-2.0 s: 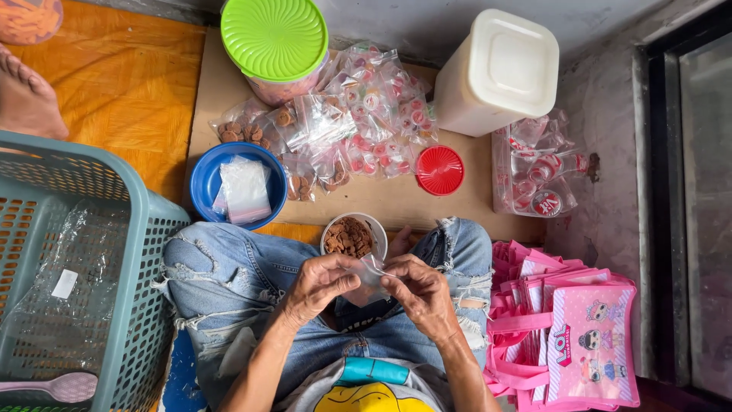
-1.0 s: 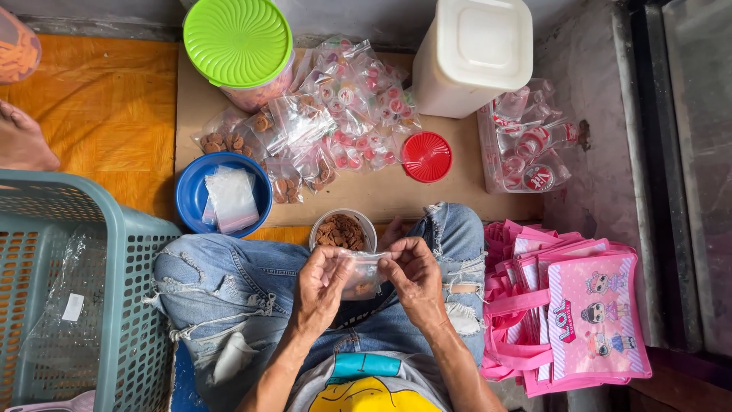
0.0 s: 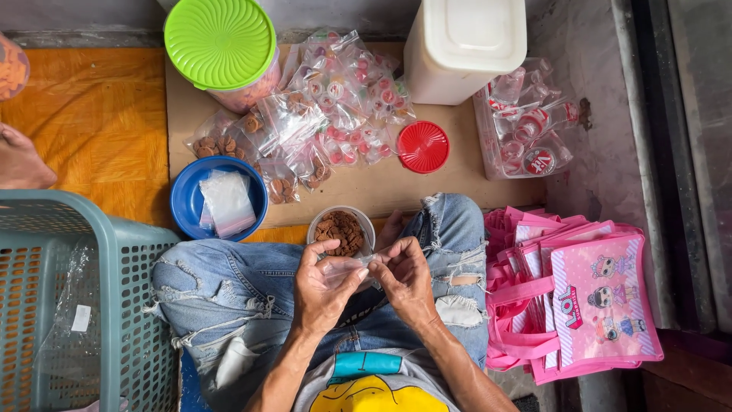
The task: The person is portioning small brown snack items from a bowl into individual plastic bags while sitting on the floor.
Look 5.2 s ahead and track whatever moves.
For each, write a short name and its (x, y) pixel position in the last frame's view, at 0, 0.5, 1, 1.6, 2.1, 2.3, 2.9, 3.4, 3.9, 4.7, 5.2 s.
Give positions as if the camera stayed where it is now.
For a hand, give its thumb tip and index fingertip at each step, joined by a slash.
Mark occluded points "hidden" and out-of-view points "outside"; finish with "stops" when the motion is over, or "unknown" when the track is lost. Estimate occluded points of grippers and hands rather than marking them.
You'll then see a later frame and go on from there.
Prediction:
small clear zip bag filled with brown snacks: (347, 271) (353, 272) (348, 273) (325, 241) (297, 191) (305, 167) (289, 188) stops
small clear zip bag: hidden hidden hidden hidden hidden hidden hidden hidden (237, 211) (281, 222) (327, 249)
left hand: (366, 273)/(341, 244) (348, 271)/(328, 246) (331, 272)/(312, 253) (310, 242)/(311, 234) (280, 187)/(287, 184) (278, 186)/(287, 184) (209, 198)/(207, 184) (236, 226)/(243, 219) (234, 196)/(226, 207) (258, 220)/(241, 223) (323, 261)/(308, 258)
right hand: (373, 262)/(387, 253) (372, 263)/(389, 257) (372, 262)/(394, 261) (403, 241)/(410, 236) (418, 234)/(421, 232) (415, 234)/(419, 231) (350, 293)/(357, 261) (356, 289)/(359, 261) (357, 289)/(360, 262) (328, 279)/(344, 245) (325, 282)/(326, 267)

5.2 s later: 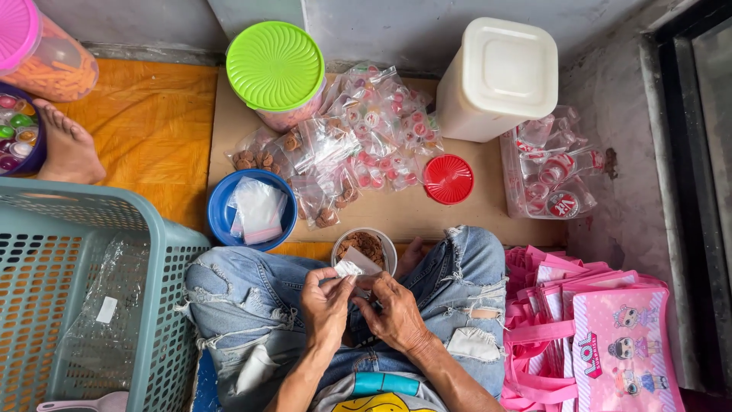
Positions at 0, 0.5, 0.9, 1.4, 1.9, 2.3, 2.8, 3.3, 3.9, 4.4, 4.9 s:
small clear zip bag: (358, 267) (351, 279) (343, 280) (342, 283) (347, 283) (360, 272) (351, 273) (314, 259) (327, 260) (316, 260) (330, 256)
metal tongs: hidden hidden hidden hidden hidden hidden hidden (369, 286) (375, 274) (392, 264) (379, 223)
left hand: (351, 278)/(337, 273) (367, 287)/(354, 286) (358, 292)/(363, 279) (361, 286)/(364, 283) (355, 293)/(357, 288) (363, 294)/(363, 301) (350, 284)/(355, 274) (313, 249)/(324, 249) (326, 253)/(334, 258) (322, 250)/(328, 253) (347, 261)/(328, 262)
right hand: (355, 299)/(357, 284) (357, 308)/(360, 291) (361, 303)/(357, 283) (359, 299)/(355, 286) (369, 291)/(379, 301) (387, 282)/(375, 276) (372, 277)/(374, 291) (374, 304)/(386, 272) (380, 282)/(390, 255) (414, 279)/(418, 267) (385, 252)/(399, 248)

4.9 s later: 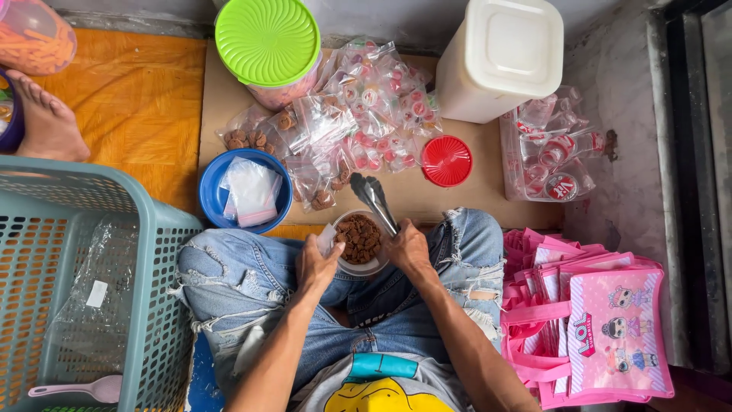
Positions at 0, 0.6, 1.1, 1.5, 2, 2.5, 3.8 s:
small clear zip bag: (327, 239) (325, 237) (325, 232) (328, 247) (331, 234) (304, 235) (311, 237)
metal tongs: (376, 206) (407, 181) (398, 184) (398, 192) (403, 219) (382, 243) (364, 258)
clear round tub of brown snacks: (360, 241) (364, 212) (360, 218) (360, 222) (361, 239) stops
left hand: (344, 244)/(325, 245) (325, 239)/(320, 235) (326, 243)/(318, 236) (327, 252)/(324, 247) (335, 243)/(327, 238) (316, 232)/(313, 234) (332, 229)/(320, 223)
right hand: (383, 235)/(397, 231) (405, 220)/(414, 220) (394, 222)/(406, 222) (396, 228)/(408, 228) (398, 246)/(420, 232) (403, 260)/(401, 239) (384, 273)/(381, 267)

